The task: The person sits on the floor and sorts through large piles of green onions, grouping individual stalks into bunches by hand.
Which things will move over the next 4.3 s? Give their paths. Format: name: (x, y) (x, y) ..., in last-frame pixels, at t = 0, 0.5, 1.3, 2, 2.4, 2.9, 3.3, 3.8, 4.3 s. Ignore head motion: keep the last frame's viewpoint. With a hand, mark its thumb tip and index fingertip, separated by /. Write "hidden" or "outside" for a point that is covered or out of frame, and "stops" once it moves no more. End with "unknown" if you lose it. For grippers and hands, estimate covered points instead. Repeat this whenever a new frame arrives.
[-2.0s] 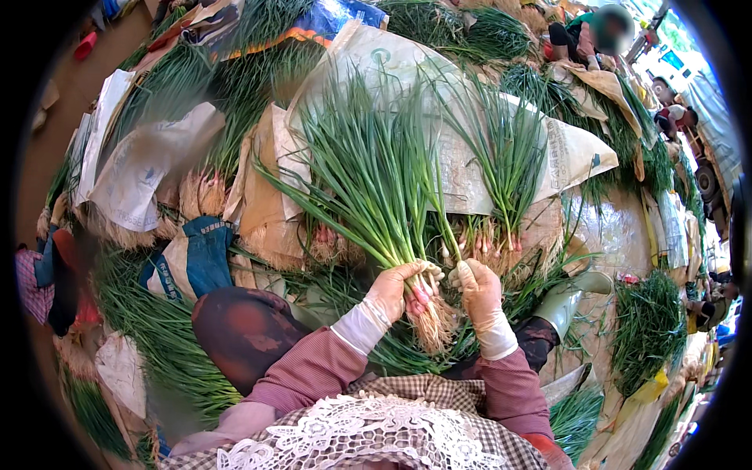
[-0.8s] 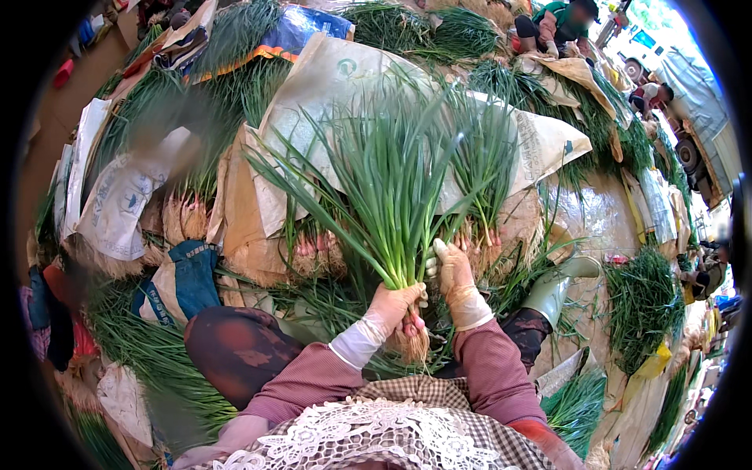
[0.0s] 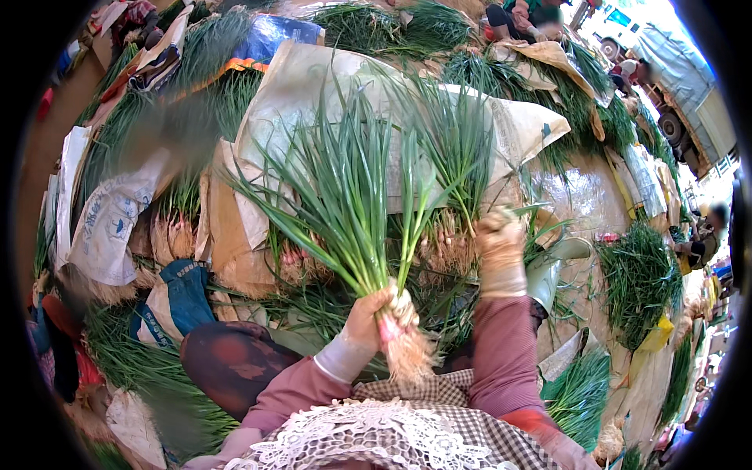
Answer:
large bunch of green onions: (356, 235) (310, 223) (339, 231) (345, 227) (343, 220) (364, 220) (356, 228) (358, 196) (319, 213)
small loose bunch of green onions: (458, 164) (449, 159) (458, 165) (458, 165) (458, 165) (458, 165) (458, 165) (458, 165) (462, 147)
thin green onion stalk: hidden hidden (399, 210) (406, 204) (401, 212) (619, 292) hidden hidden hidden
left hand: (381, 286)/(384, 300) (347, 259)/(372, 248) (377, 279)/(383, 291) (390, 277)/(396, 288) (383, 271)/(387, 283) (374, 245)/(389, 256) (369, 254)/(383, 257) (376, 248)/(380, 252) (357, 265)/(364, 266)
right hand: (480, 206)/(477, 199) (464, 226)/(469, 225) (402, 237)/(391, 245) (418, 232)/(430, 240) (423, 274)/(412, 284) (595, 327)/(593, 323) (570, 353)/(570, 347) (447, 301)/(449, 297) (476, 201)/(485, 189)

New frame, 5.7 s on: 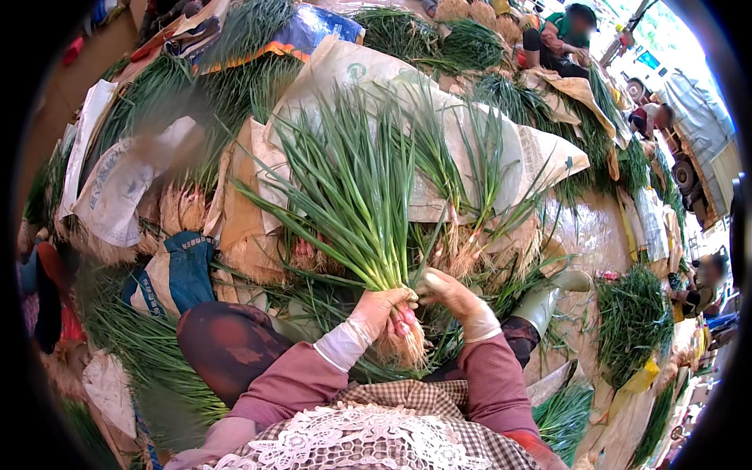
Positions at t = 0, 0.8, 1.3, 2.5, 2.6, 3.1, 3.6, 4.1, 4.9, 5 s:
large bunch of green onions: (367, 229) (360, 223) (353, 221) (354, 227) (354, 226) (364, 225) (349, 214) (345, 216) (349, 218) (354, 220)
small loose bunch of green onions: (464, 174) (464, 174) (464, 174) (464, 174) (464, 174) (475, 184) (459, 175) (448, 174) (450, 194) (441, 208)
left hand: (406, 289)/(413, 301) (380, 284)/(410, 274) (389, 271)/(400, 271) (386, 279)/(398, 284) (386, 278)/(399, 281) (396, 285)/(406, 284) (380, 270)/(393, 270) (379, 274)/(389, 276) (385, 269)/(395, 274) (387, 271)/(399, 278)
right hand: (424, 275)/(414, 278) (467, 208)/(468, 211) (421, 290)/(429, 289) (398, 310)/(397, 307) (400, 326)/(401, 323) (467, 239)/(476, 239) (482, 234)/(474, 240) (493, 211)/(495, 214) (436, 282)/(439, 276) (420, 299)/(421, 292)

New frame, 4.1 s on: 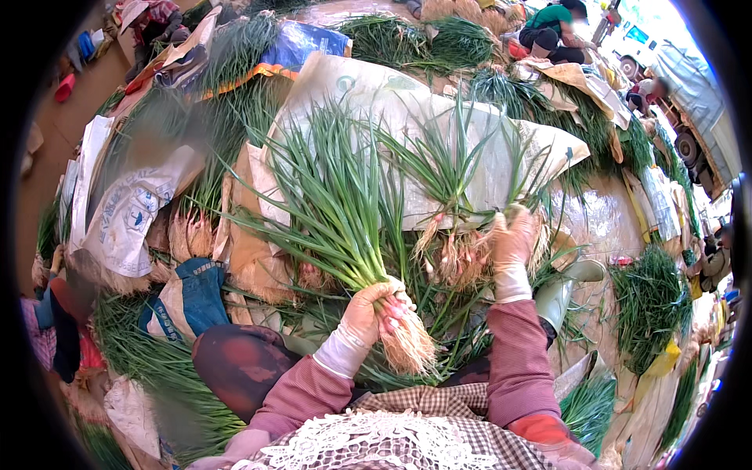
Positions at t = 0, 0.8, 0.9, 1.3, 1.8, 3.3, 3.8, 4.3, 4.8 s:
large bunch of green onions: (347, 233) (350, 234) (356, 235) (365, 242) (358, 242) (371, 242) (316, 234) (321, 235) (325, 234)
small loose bunch of green onions: (447, 179) (449, 199) (442, 214) (434, 224) (419, 232) hidden hidden hidden hidden
leafy green onion stalk: hidden (493, 190) (493, 190) (493, 190) (493, 190) (493, 190) (493, 190) (489, 160) (484, 160)
left hand: (385, 286)/(396, 287) (391, 281)/(401, 285) (393, 283)/(406, 289) (406, 294)/(418, 301) (388, 294)/(397, 297) (397, 298)/(407, 300) (356, 277)/(369, 273) (358, 279)/(372, 275) (363, 281)/(379, 277)
right hand: (496, 211)/(498, 214) (444, 289)/(447, 283) (429, 307)/(430, 300) (432, 262)/(426, 271) (441, 254)/(419, 255) (433, 235)/(424, 236) (427, 251)/(434, 247) (495, 192)/(491, 199) (506, 206)/(500, 210)

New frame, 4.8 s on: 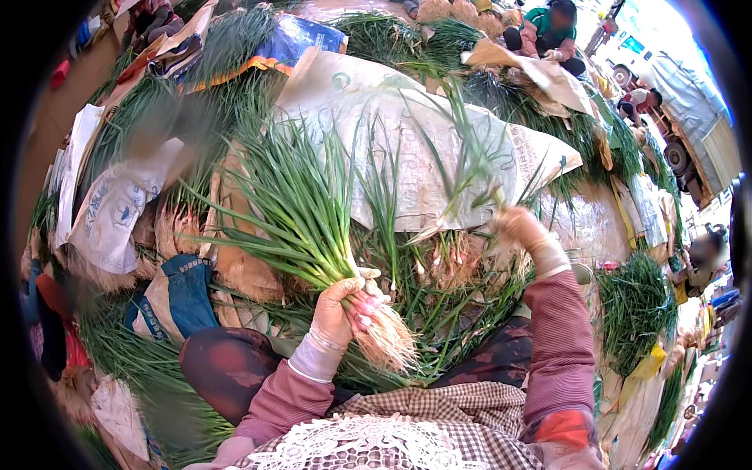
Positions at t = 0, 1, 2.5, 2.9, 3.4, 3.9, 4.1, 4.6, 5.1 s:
large bunch of green onions: (315, 235) (335, 255) (333, 249) (329, 247) (357, 249) (347, 249) (349, 248) (352, 251) (307, 259)
leafy green onion stalk: (476, 164) (401, 234) (424, 220) (415, 234) (431, 226) (435, 231) (435, 232) (436, 230) (380, 228)
left hand: (353, 284)/(369, 279) (381, 304)/(392, 305) (362, 312)/(375, 315) (370, 307)/(382, 310) (396, 309)/(406, 316) (385, 312)/(391, 311) (388, 311)/(395, 314) (387, 315)/(397, 312) (334, 308)/(347, 302)
right hand: (495, 211)/(489, 214) (407, 253)/(398, 257) (428, 223)/(415, 237) (417, 270)/(417, 272) (401, 254)/(402, 268) (510, 241)/(500, 254) (472, 259)/(474, 263) (428, 261)/(437, 247) (450, 258)/(456, 263)

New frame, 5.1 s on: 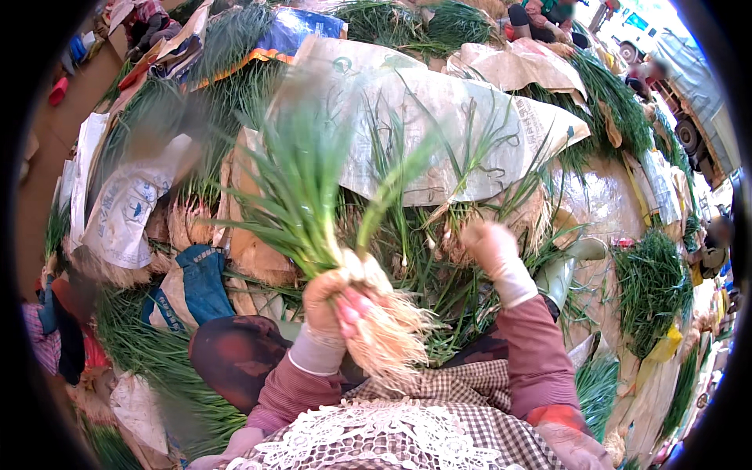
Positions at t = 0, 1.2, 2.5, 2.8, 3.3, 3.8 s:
large bunch of green onions: (315, 229) (337, 224) (356, 230) (367, 230) (362, 233) (361, 227)
slender green onion stalk: (458, 188) (458, 188) (444, 223) (445, 214) (460, 214) (455, 205)
left hand: (343, 278)/(357, 271) (360, 266)/(377, 268) (393, 278)/(408, 284) (406, 281)/(418, 288) (395, 289)/(402, 292) (391, 277)/(400, 280)
right hand: (466, 230)/(473, 236) (400, 262)/(415, 257) (461, 250)/(474, 239) (437, 252)/(449, 249) (464, 218)/(447, 222) (462, 201)/(459, 211)

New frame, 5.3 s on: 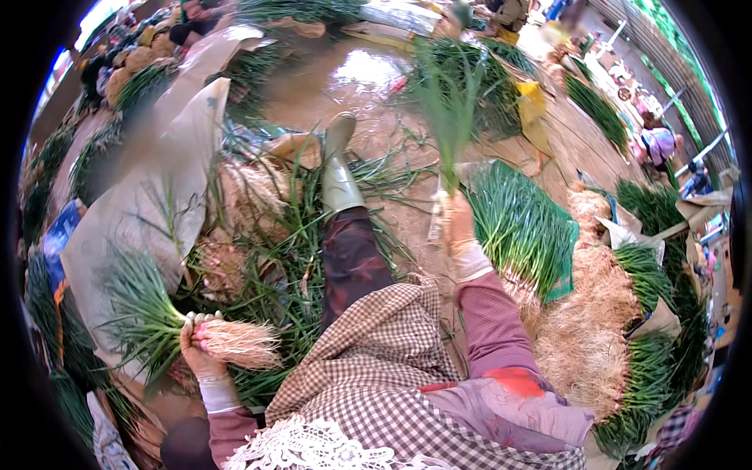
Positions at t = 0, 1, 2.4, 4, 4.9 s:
large bunch of green onions: (165, 320) (156, 337) outside hidden hidden
small green onion sprig: hidden hidden hidden (152, 275) (193, 319)
left hand: (186, 325)/(191, 319) (206, 326)/(211, 312) outside (108, 409)/(115, 404) (239, 344)/(246, 343)
right hand: (444, 194)/(438, 197) (217, 362)/(198, 303) (284, 326)/(288, 329) (187, 286)/(168, 275) (230, 328)/(228, 327)

